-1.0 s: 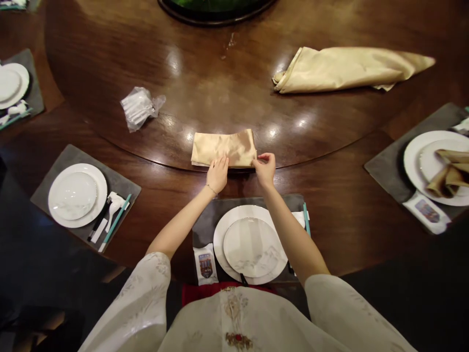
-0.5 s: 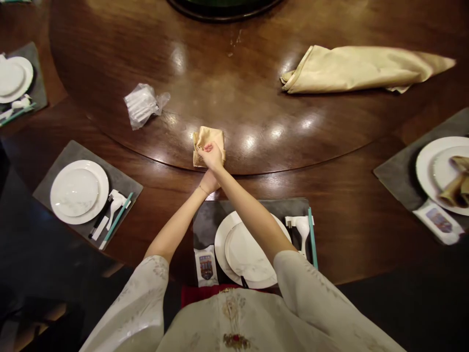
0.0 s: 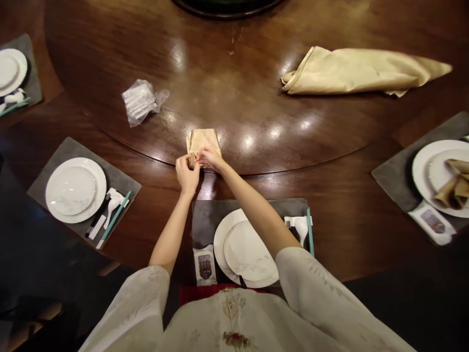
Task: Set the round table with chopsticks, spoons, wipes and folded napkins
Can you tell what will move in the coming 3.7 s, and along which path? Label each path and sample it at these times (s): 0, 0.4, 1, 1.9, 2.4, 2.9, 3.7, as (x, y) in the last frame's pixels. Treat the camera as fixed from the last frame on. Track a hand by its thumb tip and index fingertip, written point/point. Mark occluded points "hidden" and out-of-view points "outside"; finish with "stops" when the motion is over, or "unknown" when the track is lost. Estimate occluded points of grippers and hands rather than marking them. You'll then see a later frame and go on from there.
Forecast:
gold cloth napkin: (203, 145) (209, 148) (222, 145) (205, 151) (209, 147) (212, 227) (254, 268)
left hand: (198, 164)/(195, 160) (201, 161)/(199, 162) (206, 157)/(210, 152) (197, 144)/(199, 142) (203, 171)/(206, 158) (197, 227)/(191, 209) (258, 267)/(239, 265)
right hand: (196, 154)/(199, 154) (218, 153)/(223, 151) (228, 152)/(232, 133) (210, 151)/(218, 154) (210, 142)/(211, 135) (213, 225)/(212, 218) (256, 250)/(251, 250)

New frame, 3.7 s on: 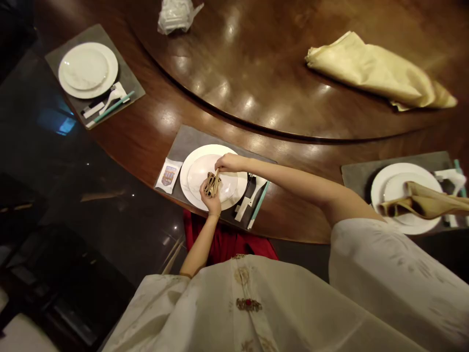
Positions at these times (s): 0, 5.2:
gold cloth napkin: (213, 184) (172, 64)

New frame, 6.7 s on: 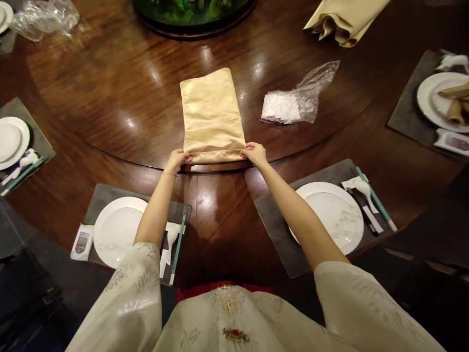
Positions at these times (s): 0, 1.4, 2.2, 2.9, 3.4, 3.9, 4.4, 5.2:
gold cloth napkin: (213, 117) (212, 128) (213, 130) (215, 147) (214, 140) (217, 142) (214, 137) (215, 148)
left hand: (191, 157)/(188, 154) (187, 158)/(184, 156) (184, 149)/(183, 153) (192, 176)/(196, 166) (188, 159)/(183, 153) (190, 160)/(188, 156) (187, 144)/(184, 143) (216, 173)/(221, 159)
right hand: (240, 152)/(243, 149) (241, 153)/(240, 151) (242, 144)/(243, 150) (242, 170)/(237, 162) (239, 154)/(244, 142) (237, 152)/(243, 148) (242, 140)/(245, 140) (238, 150)/(244, 142)

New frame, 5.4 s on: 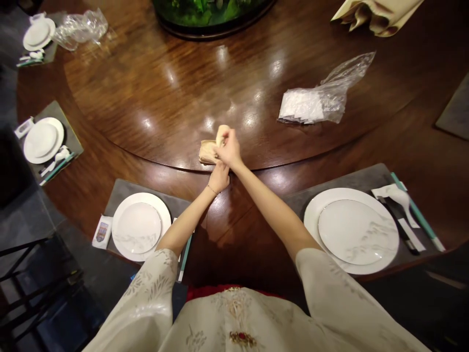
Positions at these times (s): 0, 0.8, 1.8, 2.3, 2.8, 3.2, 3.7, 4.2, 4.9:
gold cloth napkin: (213, 148) (222, 150) (228, 158) (224, 154) (224, 155) (222, 154) (226, 169) (311, 217) (388, 249)
left hand: (228, 175)/(232, 162) (212, 155)/(212, 158) (227, 171)/(222, 167) (215, 152)/(218, 150) (221, 169)/(224, 169) (219, 170)/(223, 169) (220, 180)/(222, 171) (304, 215)/(310, 211) (365, 236)/(369, 235)
right hand: (217, 148)/(222, 137) (227, 157)/(231, 152) (233, 172)/(233, 168) (230, 153)/(234, 158) (232, 150)/(236, 150) (232, 146)/(236, 148) (223, 171)/(227, 165) (316, 236)/(337, 219) (394, 251)/(397, 250)

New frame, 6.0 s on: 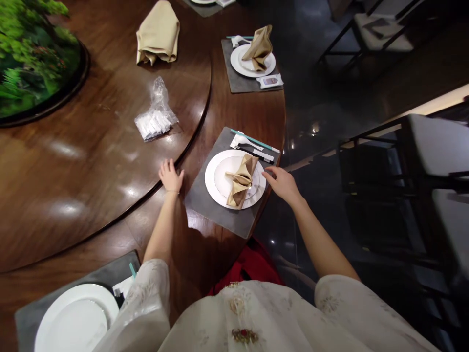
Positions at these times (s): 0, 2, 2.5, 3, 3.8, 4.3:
gold cloth napkin: (158, 33) (171, 82) (158, 93) (127, 116) (77, 222) outside
round wooden turntable: (84, 117) (71, 120) (58, 118) outside stops
left hand: (182, 170)/(171, 160) (125, 211)/(116, 202) (118, 223)/(115, 216) unknown
right hand: (262, 172)/(263, 169) (104, 46)/(125, 60) unknown

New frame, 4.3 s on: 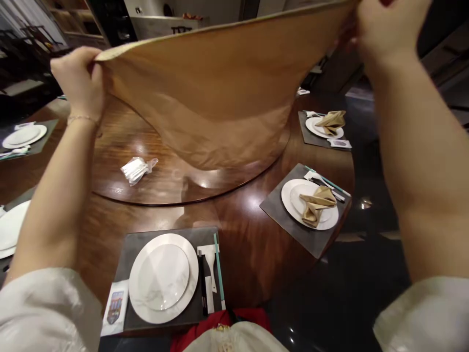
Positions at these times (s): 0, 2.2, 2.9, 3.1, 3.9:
gold cloth napkin: (220, 93) (209, 136) (196, 177) (196, 177) (196, 171)
left hand: (106, 69)/(109, 61) (134, 133)/(136, 131) (146, 194)/(147, 196) (141, 194)/(141, 196) (174, 194)/(177, 186)

